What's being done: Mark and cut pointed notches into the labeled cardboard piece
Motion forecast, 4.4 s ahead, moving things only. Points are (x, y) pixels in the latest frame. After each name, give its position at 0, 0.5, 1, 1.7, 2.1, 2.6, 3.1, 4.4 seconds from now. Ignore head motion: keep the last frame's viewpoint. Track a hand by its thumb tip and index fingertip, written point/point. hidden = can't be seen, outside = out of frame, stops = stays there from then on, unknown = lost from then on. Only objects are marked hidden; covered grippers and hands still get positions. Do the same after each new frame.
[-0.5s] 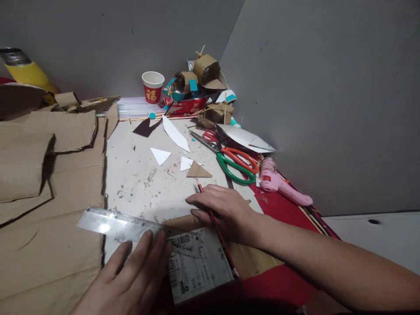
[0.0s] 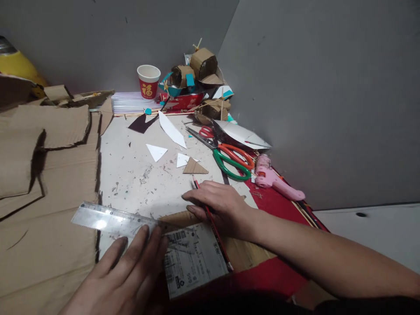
red and black pencil: (213, 225) (213, 225) (213, 225) (213, 225) (212, 227) (214, 222) (265, 218) (207, 199)
left hand: (167, 290)/(167, 248) (167, 289)/(165, 248) (167, 293)/(164, 247) (160, 276)/(165, 244) (154, 274)/(164, 245) (166, 291)/(164, 246) (165, 285)/(166, 246) (155, 270)/(167, 244)
right hand: (189, 207)/(185, 201) (189, 207)/(185, 201) (189, 207)/(185, 202) (188, 207)/(185, 201) (188, 207)/(184, 199) (193, 203)/(184, 192) (204, 209)/(185, 217) (169, 218)/(171, 223)

